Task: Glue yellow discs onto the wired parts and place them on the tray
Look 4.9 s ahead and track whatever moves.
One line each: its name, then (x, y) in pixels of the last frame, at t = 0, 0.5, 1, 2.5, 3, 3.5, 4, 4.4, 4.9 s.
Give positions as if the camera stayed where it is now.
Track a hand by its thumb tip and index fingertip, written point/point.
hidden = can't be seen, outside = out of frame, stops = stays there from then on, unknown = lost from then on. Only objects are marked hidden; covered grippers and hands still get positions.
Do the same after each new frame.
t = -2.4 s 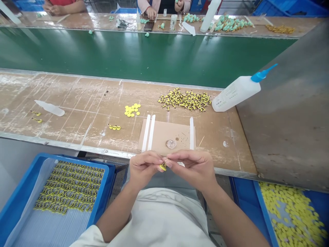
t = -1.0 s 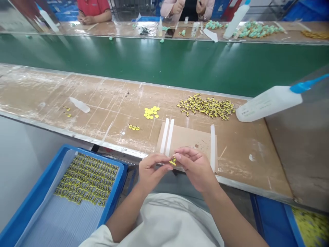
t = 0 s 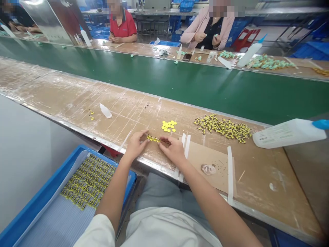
yellow disc with attached black-yellow part: (158, 141) (158, 141) (157, 143) (157, 143) (157, 142) (157, 148) (128, 171) (77, 224) (87, 217)
yellow disc with attached black-yellow part: (149, 137) (135, 136) (66, 241) (84, 213) hidden hidden hidden hidden hidden
left hand: (149, 140)/(149, 131) (137, 138)/(137, 134) (69, 232)/(69, 233) (84, 211)/(81, 211) (91, 205)/(89, 199) (156, 164)/(152, 154) (128, 175)/(126, 170) (79, 222)/(78, 222) (88, 216)/(86, 216)
right hand: (160, 144)/(160, 139) (160, 144)/(161, 140) (158, 146)/(161, 139) (158, 146)/(160, 140) (158, 144)/(161, 140) (158, 148)/(162, 145) (145, 155)/(149, 150) (151, 143)/(155, 138) (153, 142)/(156, 138)

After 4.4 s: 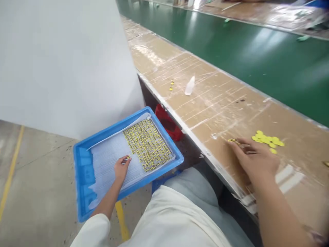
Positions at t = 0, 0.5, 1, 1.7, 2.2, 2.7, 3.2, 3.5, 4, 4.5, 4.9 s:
yellow disc with attached black-yellow part: (230, 141) (230, 141) (230, 141) (230, 141) (227, 143) (178, 162) (172, 164) (157, 161) (134, 159) (134, 159) hidden
yellow disc with attached black-yellow part: (233, 145) (233, 145) (233, 145) (233, 145) (230, 150) (182, 168) (176, 171) (175, 173) (173, 173) (172, 173) (168, 170)
left hand: (130, 157)/(129, 156) (133, 157)/(131, 156) (134, 156)/(131, 154) (134, 156)/(131, 155) (135, 157)/(132, 153) (174, 167)/(176, 157) (171, 169)/(173, 162) (157, 166)/(155, 159) (133, 159)/(133, 159) (134, 159)/(133, 158) (137, 162)/(136, 159)
right hand: (229, 143)/(236, 141) (231, 144)/(236, 142) (231, 145)/(236, 142) (233, 144)/(236, 142) (232, 146)/(237, 146) (183, 162)/(183, 161) (176, 163)/(176, 163) (175, 166)/(175, 164) (175, 169)/(175, 165) (174, 169)/(174, 165) (170, 168)/(171, 165)

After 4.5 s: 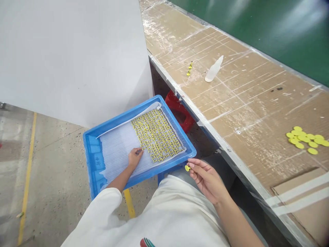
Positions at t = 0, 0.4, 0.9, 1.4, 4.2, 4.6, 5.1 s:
yellow disc with attached black-yellow part: (187, 167) (182, 164) (175, 165) (142, 155) hidden hidden hidden
left hand: (142, 149)/(141, 148) (147, 153)/(145, 150) (178, 171)/(177, 164) (144, 154)/(143, 154) unknown
right hand: (190, 164)/(189, 160) (185, 162)/(185, 158) (178, 164)/(179, 161) (180, 168)/(180, 164) outside outside outside

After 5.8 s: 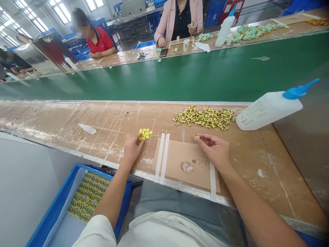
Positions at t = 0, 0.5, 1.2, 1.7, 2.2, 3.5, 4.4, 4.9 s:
yellow disc: (141, 138) (140, 138) (189, 229) hidden hidden (165, 153) stops
black-yellow wired part: (197, 137) (197, 136) (198, 138) (199, 139) (202, 148) (191, 163) (187, 163) (190, 162)
left hand: (144, 140)/(143, 135) (140, 139)/(140, 136) (183, 227)/(192, 231) unknown
right hand: (196, 138)/(198, 135) (196, 137)/(198, 136) (197, 140)/(196, 137) (199, 139)/(198, 138) (203, 148)/(203, 146) (194, 165)/(192, 162) (191, 165)/(189, 163) (195, 165)/(191, 160)

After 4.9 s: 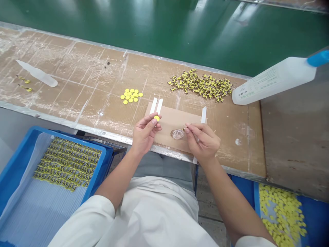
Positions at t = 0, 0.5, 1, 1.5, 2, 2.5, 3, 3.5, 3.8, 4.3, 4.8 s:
yellow disc: (157, 118) (157, 119) (166, 133) (176, 144) (176, 145) stops
black-yellow wired part: (184, 128) (183, 129) (194, 135) (185, 145) (184, 146) stops
left hand: (157, 120)/(157, 114) (157, 121)/(157, 114) (164, 135)/(165, 128) (174, 145)/(178, 137) (175, 147)/(177, 137) (175, 148)/(178, 139) (176, 149)/(178, 140) stops
right hand: (188, 131)/(186, 126) (186, 131)/(184, 127) (198, 134)/(200, 130) (190, 146)/(192, 141) (190, 147)/(192, 142) (188, 148)/(192, 144) (189, 150)/(191, 146) stops

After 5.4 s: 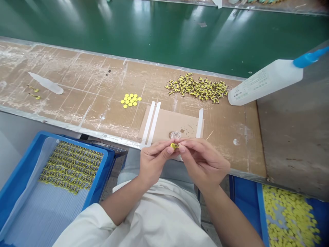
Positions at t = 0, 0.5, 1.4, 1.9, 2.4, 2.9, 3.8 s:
black-yellow wired part: (177, 146) (175, 146) (174, 146) (175, 147) (174, 147) (176, 139) (173, 140)
left hand: (172, 149)/(174, 141) (172, 150)/(172, 141) (172, 151)/(171, 141) (173, 148)/(174, 141) (174, 148)/(174, 141) (172, 142)/(175, 138) (172, 146)/(172, 139)
right hand: (181, 149)/(182, 146) (179, 150)/(181, 146) (178, 151)/(178, 146) (180, 146)/(180, 141) (179, 147)/(178, 143) (181, 144)/(179, 136) (178, 143)/(175, 140)

